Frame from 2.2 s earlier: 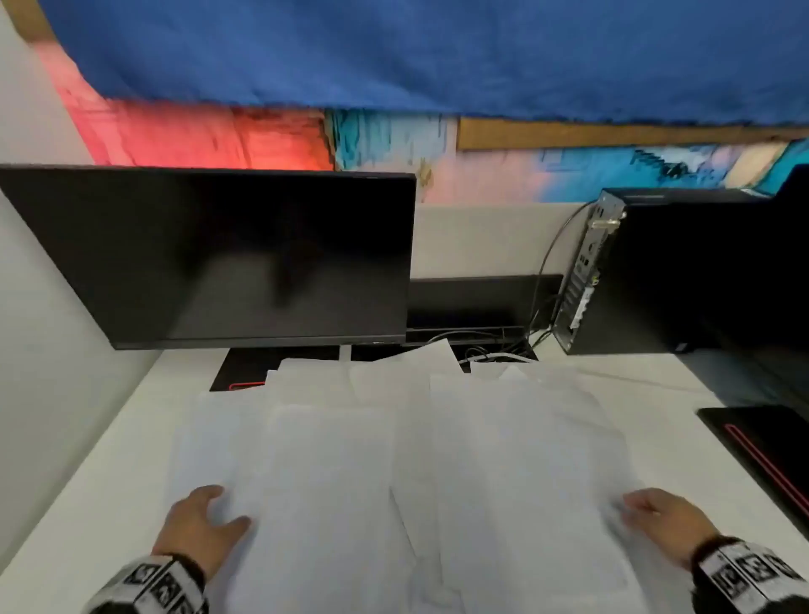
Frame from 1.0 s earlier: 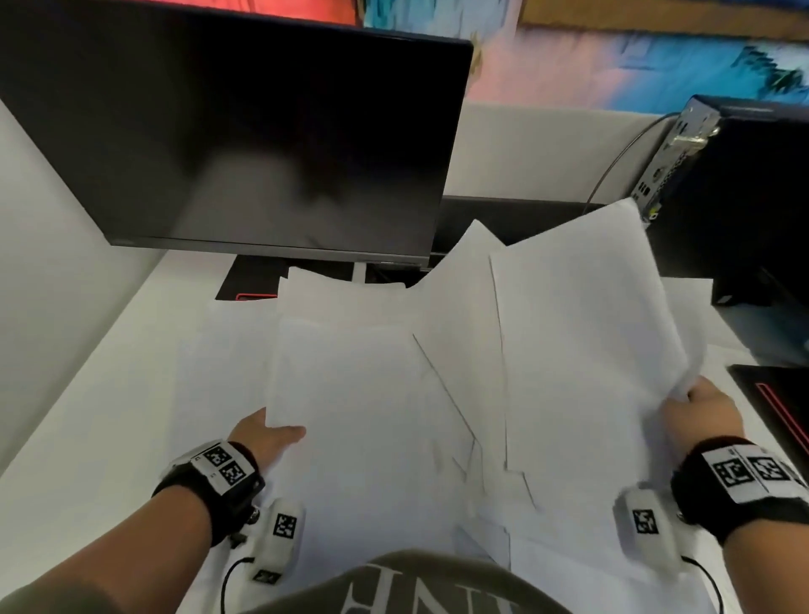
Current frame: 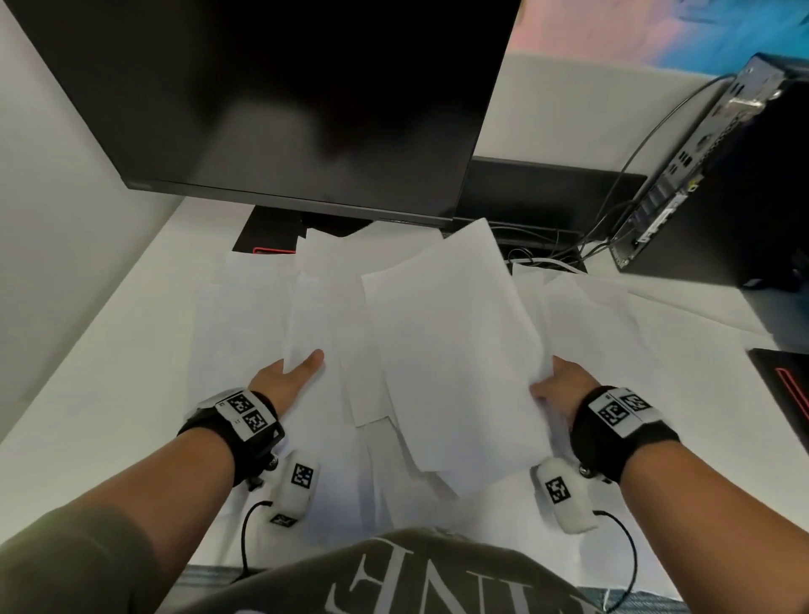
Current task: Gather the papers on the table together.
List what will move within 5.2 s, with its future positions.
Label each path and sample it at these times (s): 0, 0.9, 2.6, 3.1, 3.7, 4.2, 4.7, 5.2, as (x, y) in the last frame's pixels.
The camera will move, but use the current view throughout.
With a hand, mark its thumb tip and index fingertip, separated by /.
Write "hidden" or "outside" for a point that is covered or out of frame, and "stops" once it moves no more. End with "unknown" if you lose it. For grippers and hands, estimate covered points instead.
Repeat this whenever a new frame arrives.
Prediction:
stack of white paper sheets: (423, 380) (437, 395) (436, 380) (443, 341) (418, 389) (419, 386) (388, 389) (400, 387)
left hand: (323, 345)/(292, 362) (327, 383)/(312, 375) (323, 370)/(311, 372) (323, 370)/(311, 371) (300, 369)/(295, 372) (320, 369)/(309, 373) (331, 381)/(316, 373) (327, 383)/(310, 373)
right hand: (535, 393)/(527, 376) (607, 437)/(608, 414) (559, 367)/(560, 358) (557, 313)/(546, 293) (512, 359)/(538, 355) (536, 373)/(543, 362) (442, 365)/(455, 348) (523, 383)/(530, 382)

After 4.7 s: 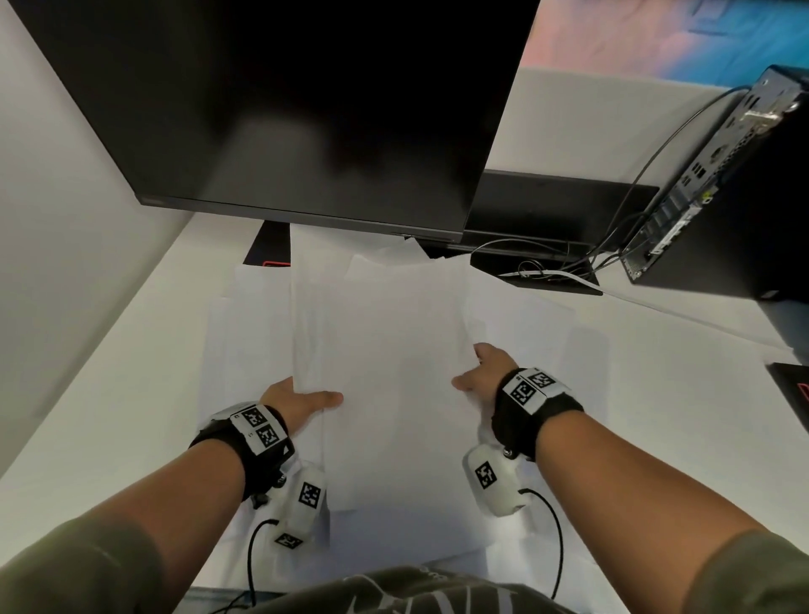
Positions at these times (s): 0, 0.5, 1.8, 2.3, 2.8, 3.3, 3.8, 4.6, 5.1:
stack of white paper sheets: (398, 405) (410, 403) (486, 366) (432, 406) (432, 403) (443, 406) (450, 410) (473, 412) (500, 418)
left hand: (341, 397)/(326, 388) (337, 398)/(319, 388) (375, 389)/(357, 387) (384, 416)/(373, 391) (301, 387)/(266, 368) (354, 382)/(326, 379) (400, 416)/(354, 406) (398, 402)/(372, 381) (424, 401)/(400, 375)
right hand: (452, 381)/(466, 362) (535, 399)/(542, 397) (588, 346)/(594, 336) (485, 407)/(527, 400) (511, 421)/(530, 420) (502, 421)/(520, 418) (530, 419)/(537, 411) (584, 427)/(583, 426) (604, 424)/(603, 424)

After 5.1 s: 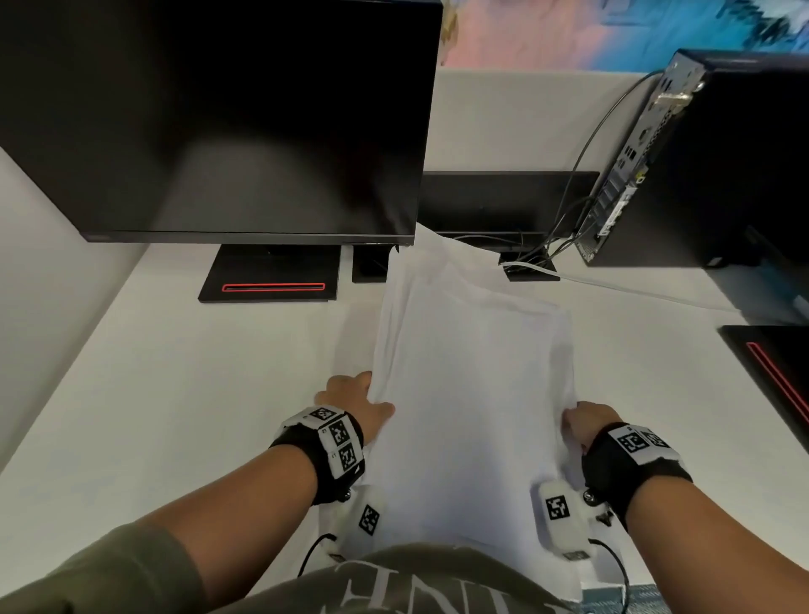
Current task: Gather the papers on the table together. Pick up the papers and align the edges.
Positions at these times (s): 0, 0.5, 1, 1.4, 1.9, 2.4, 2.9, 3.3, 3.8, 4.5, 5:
stack of white paper sheets: (470, 411) (479, 411) (500, 392) (498, 406) (532, 372) (589, 213) (463, 177) (436, 188) (431, 235) (401, 232) (424, 238)
left hand: (393, 404)/(370, 381) (406, 395)/(391, 392) (372, 396)/(353, 388) (397, 391)/(386, 368) (429, 365)/(390, 352) (466, 287)/(445, 248) (365, 305)/(355, 279) (349, 291)/(332, 265) (336, 286)/(332, 252) (316, 264)/(311, 246) (348, 295)/(336, 244)
right hand: (569, 404)/(569, 404) (522, 424)/(532, 421) (553, 427)/(553, 429) (544, 429)/(546, 425) (588, 425)/(591, 417) (636, 318)/(646, 329) (517, 324)/(538, 303) (505, 290)/(522, 256) (537, 279)/(559, 271) (540, 353)/(539, 255) (485, 293)/(489, 246)

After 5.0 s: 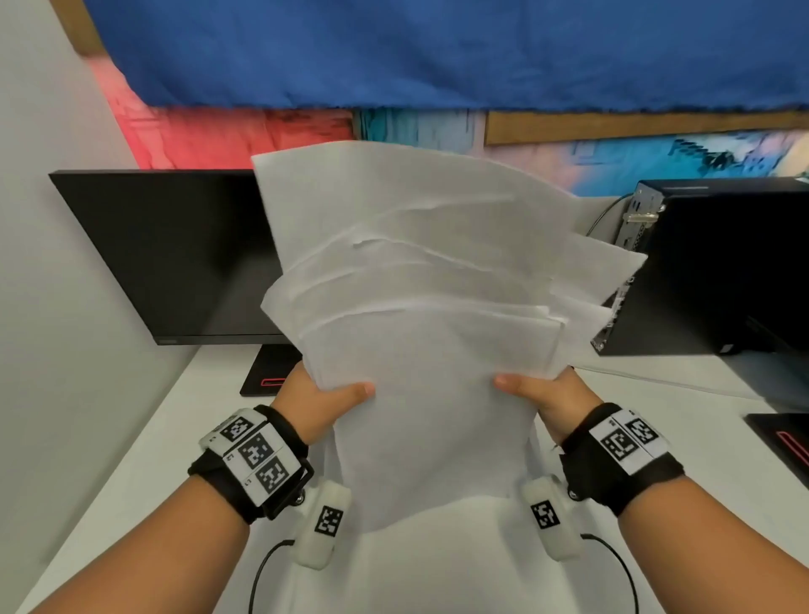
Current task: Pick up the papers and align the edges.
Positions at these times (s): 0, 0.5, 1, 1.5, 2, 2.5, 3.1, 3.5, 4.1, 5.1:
stack of white paper sheets: (436, 342) (437, 344) (449, 345) (440, 354) (440, 348) (441, 346) (424, 353) (438, 350) (425, 362) (416, 385)
left hand: (375, 391)/(366, 349) (382, 382)/(364, 340) (382, 380)/(369, 348) (373, 385)/(369, 336) (372, 365)/(370, 335) (374, 357)/(375, 332) (355, 352)/(354, 340) (360, 351)/(354, 344) (359, 358)/(360, 348) (365, 359)/(358, 345)
right hand: (489, 387)/(492, 346) (494, 378)/(500, 341) (517, 361)/(526, 314) (512, 383)/(509, 340) (511, 405)/(490, 365) (542, 391)/(489, 373) (517, 466)/(496, 455) (569, 362)/(563, 342) (489, 427)/(474, 394) (493, 462)/(483, 342)

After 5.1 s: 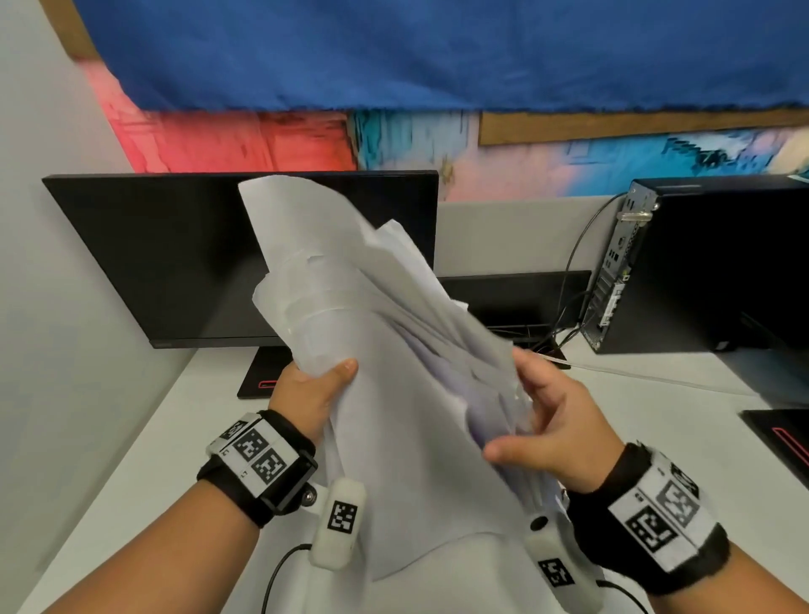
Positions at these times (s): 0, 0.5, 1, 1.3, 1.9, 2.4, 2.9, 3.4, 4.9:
stack of white paper sheets: (411, 386) (437, 381) (432, 368) (441, 314) (440, 352) (447, 359) (444, 368) (441, 387) (446, 393)
left hand: (360, 360)/(353, 347) (375, 371)/(363, 349) (360, 342)/(351, 331) (360, 336)/(308, 305) (368, 356)/(364, 310) (371, 368)/(353, 313) (363, 364)/(352, 315) (355, 367)/(351, 319) (354, 341)/(363, 331)
right hand: (486, 462)/(476, 343) (502, 386)/(486, 365) (540, 322)/(517, 306) (509, 344)/(523, 309) (500, 360)/(515, 317) (548, 294)/(607, 232) (554, 258)/(583, 234) (547, 275)/(546, 233) (540, 289)/(551, 277)

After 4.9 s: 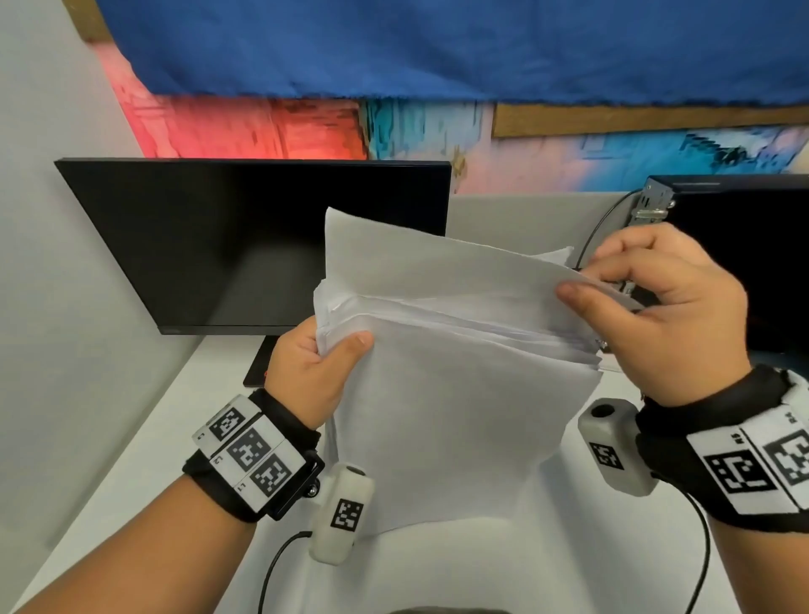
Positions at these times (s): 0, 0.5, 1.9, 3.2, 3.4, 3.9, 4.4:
stack of white paper sheets: (455, 386) (444, 375) (441, 375) (438, 390) (438, 389) (445, 388) (450, 389)
left hand: (364, 331)/(372, 322) (349, 327)/(358, 305) (333, 273)/(348, 261) (369, 309)/(352, 302) (381, 319)/(347, 300) (383, 336)/(370, 300) (341, 282)/(355, 287)
right hand: (556, 282)/(567, 271) (503, 390)/(508, 333) (552, 275)/(552, 275) (534, 284)/(517, 255) (530, 290)/(503, 283) (493, 360)/(508, 328) (505, 363)/(517, 331)

